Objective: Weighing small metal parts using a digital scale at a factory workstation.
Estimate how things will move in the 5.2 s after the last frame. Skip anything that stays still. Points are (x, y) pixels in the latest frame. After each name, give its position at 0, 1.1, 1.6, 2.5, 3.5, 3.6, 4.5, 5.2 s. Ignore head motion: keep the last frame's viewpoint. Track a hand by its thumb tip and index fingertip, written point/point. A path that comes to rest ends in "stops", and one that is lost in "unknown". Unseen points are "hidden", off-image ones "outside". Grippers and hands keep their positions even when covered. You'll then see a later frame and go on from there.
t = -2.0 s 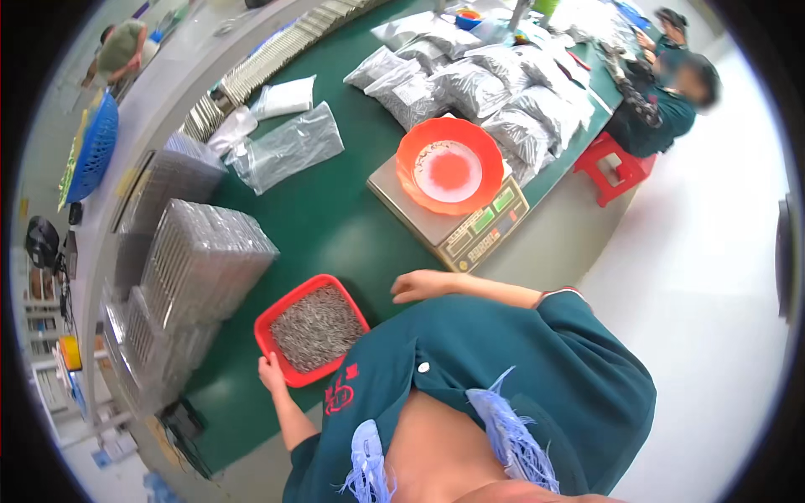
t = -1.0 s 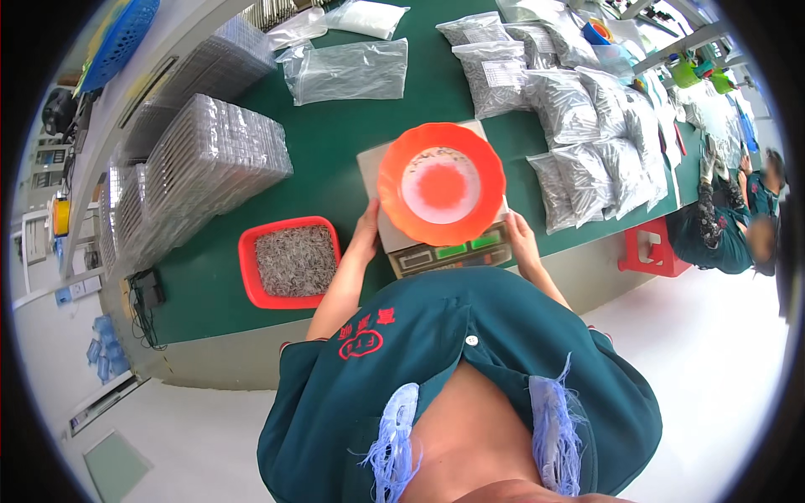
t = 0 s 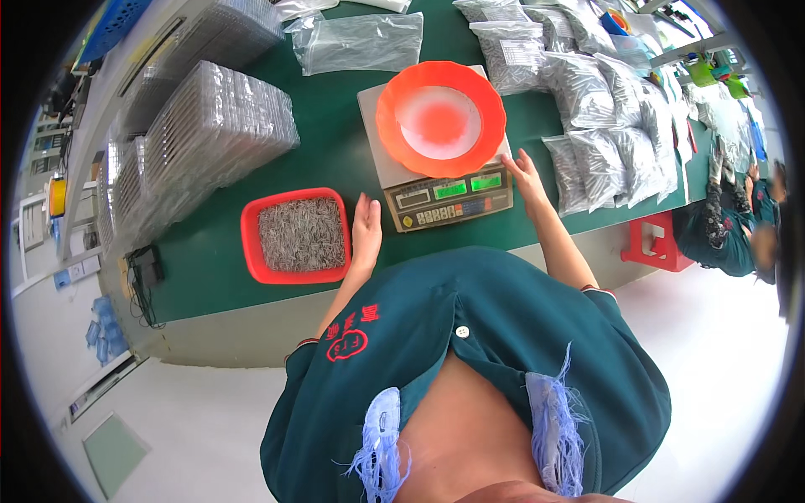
red basket of metal pins: (297, 235) (297, 235) (297, 235) (297, 235) (297, 235) (297, 235) (310, 227) (312, 226)
left hand: (375, 202)/(362, 195) (405, 256)/(400, 247) (421, 264)/(415, 253) (430, 263)/(424, 251) (325, 221)/(315, 213) (326, 222)/(321, 216) (315, 229)/(321, 231) (280, 222)/(296, 217)
right hand: (505, 154)/(520, 151) (473, 243)/(468, 225) (459, 247)/(458, 203) (475, 247)/(488, 199) (448, 181)/(435, 205) (413, 204)/(414, 225) (379, 229)/(400, 228) (330, 190)/(309, 200)

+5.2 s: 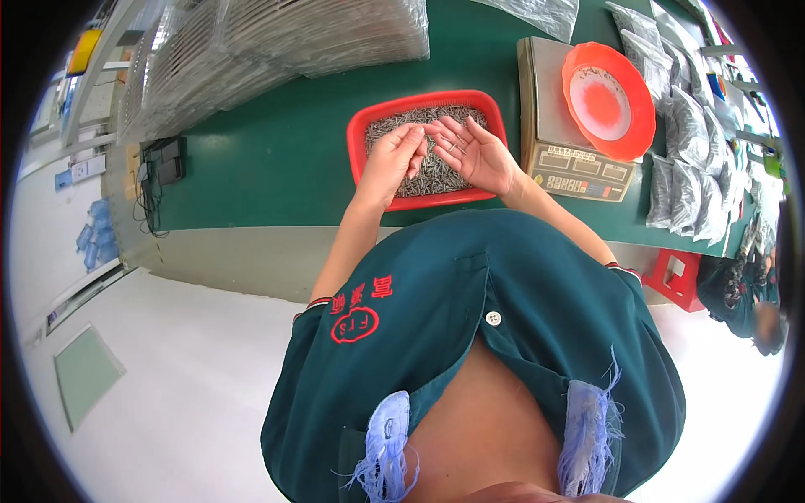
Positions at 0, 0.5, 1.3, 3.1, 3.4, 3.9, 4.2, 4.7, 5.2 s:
handful of small metal pins: (447, 145) (457, 146) hidden (621, 118) (560, 124) (456, 144) (465, 148) (465, 148) (614, 124)
left hand: (417, 129)/(436, 131) (450, 151)/(468, 145) (425, 140)/(438, 137) (416, 138)/(421, 136) (463, 146)/(461, 131) (455, 140)/(460, 138) (463, 150)/(465, 146) (426, 124)/(437, 125) (409, 141)/(417, 141)
right hand: (472, 117)/(441, 118) (472, 120)/(432, 122) (642, 104)/(616, 79) (637, 100)/(610, 84) (591, 94)/(571, 78) (492, 122)/(460, 125) (480, 110)/(440, 107) (483, 109)/(443, 104) (649, 101)/(616, 73)

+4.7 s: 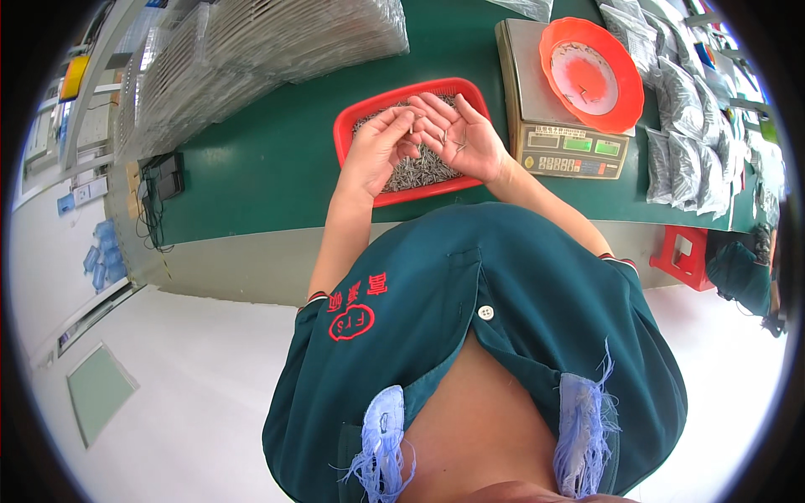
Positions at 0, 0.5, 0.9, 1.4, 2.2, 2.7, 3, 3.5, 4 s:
handful of small metal pins: (449, 136) (600, 97) (538, 107) (439, 134) (440, 138) (539, 99) (505, 116) (441, 151) (458, 139)
left hand: (405, 114)/(417, 115) (393, 134)/(401, 134) (419, 122)/(431, 126) (426, 125)/(442, 127) (422, 123)/(435, 135) (364, 141)/(377, 133) (370, 138)/(386, 131) (437, 116)/(458, 119) (415, 120)/(434, 101)
right hand: (464, 95)/(422, 94) (632, 69)/(595, 45) (550, 54)/(496, 48) (446, 94)/(400, 97) (453, 96)/(407, 99) (575, 68)/(530, 43) (633, 56)/(598, 39) (463, 93)/(413, 100) (457, 96)/(411, 105)

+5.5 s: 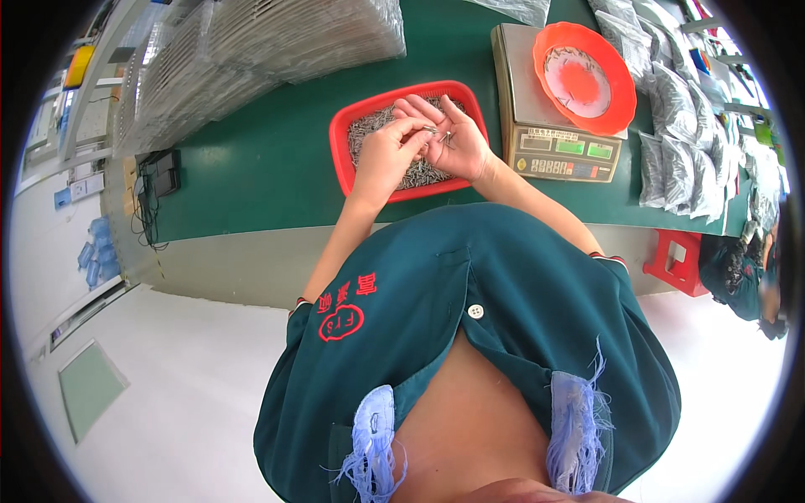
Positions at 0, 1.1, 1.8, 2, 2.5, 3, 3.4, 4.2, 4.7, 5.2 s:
handful of small metal pins: (444, 137) hidden (438, 134) (449, 129) (474, 118) (514, 109) (489, 113) (438, 126) (492, 110) hidden
left hand: (427, 135)/(430, 128) (387, 138)/(394, 134) (409, 132)/(416, 127) (386, 127)/(396, 124) (374, 135)/(386, 132) (382, 135)/(392, 134) (388, 138)/(397, 134) (395, 100)/(413, 87) (426, 171)/(416, 154) (404, 153)/(402, 148)
right hand: (447, 96)/(405, 96) (654, 67)/(618, 42) (445, 88)/(397, 86) (465, 80)/(408, 79) (498, 75)/(444, 58) (547, 76)/(503, 45) (627, 61)/(603, 49) (458, 83)/(408, 79) (528, 71)/(472, 51) (628, 67)/(584, 48)

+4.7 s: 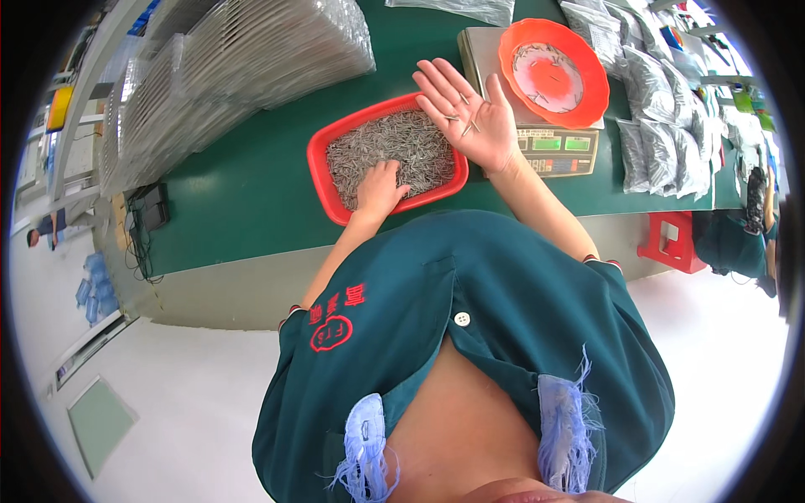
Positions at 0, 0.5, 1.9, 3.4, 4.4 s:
handful of small metal pins: (463, 118) hidden (429, 141) (416, 146) (533, 97)
left hand: (406, 184)/(395, 167) (383, 168)/(380, 163) (342, 131)/(358, 126) (388, 143)/(393, 142) (401, 178)/(395, 171)
right hand: (495, 74)/(437, 61) (597, 56)/(551, 42) (445, 89)/(387, 93) (417, 102)/(369, 110) (574, 72)/(525, 45)

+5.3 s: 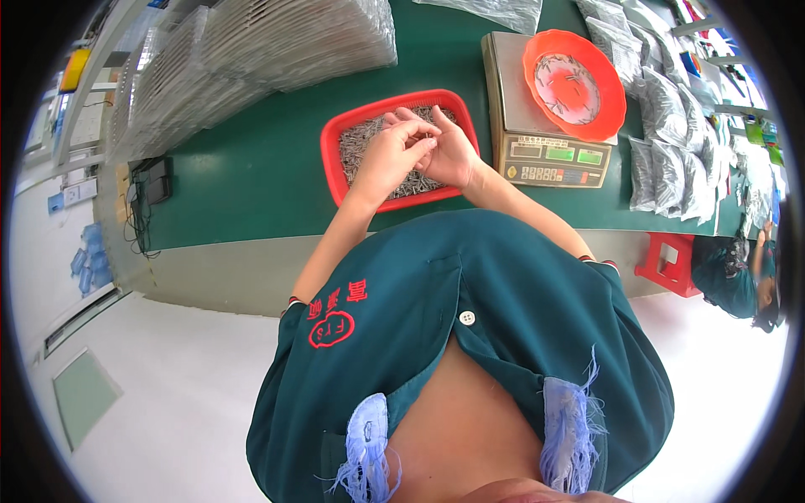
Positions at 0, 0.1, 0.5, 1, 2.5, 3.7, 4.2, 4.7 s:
handful of small metal pins: (431, 137) (432, 137) (442, 139) (450, 135) (501, 126) hidden (447, 127) (551, 94)
left hand: (430, 140)/(436, 132) (425, 136)/(433, 128) (399, 120)/(407, 114) (436, 139)/(433, 132) (361, 161)/(367, 158) (425, 122)/(437, 109) (366, 115)/(372, 105) (406, 169)/(404, 166)
right hand: (440, 104)/(396, 109) (437, 103)/(395, 101) (457, 89)/(404, 84) (474, 88)/(411, 81) (533, 89)/(474, 71) (442, 102)/(402, 102) (477, 93)/(428, 86) (594, 85)/(553, 53)

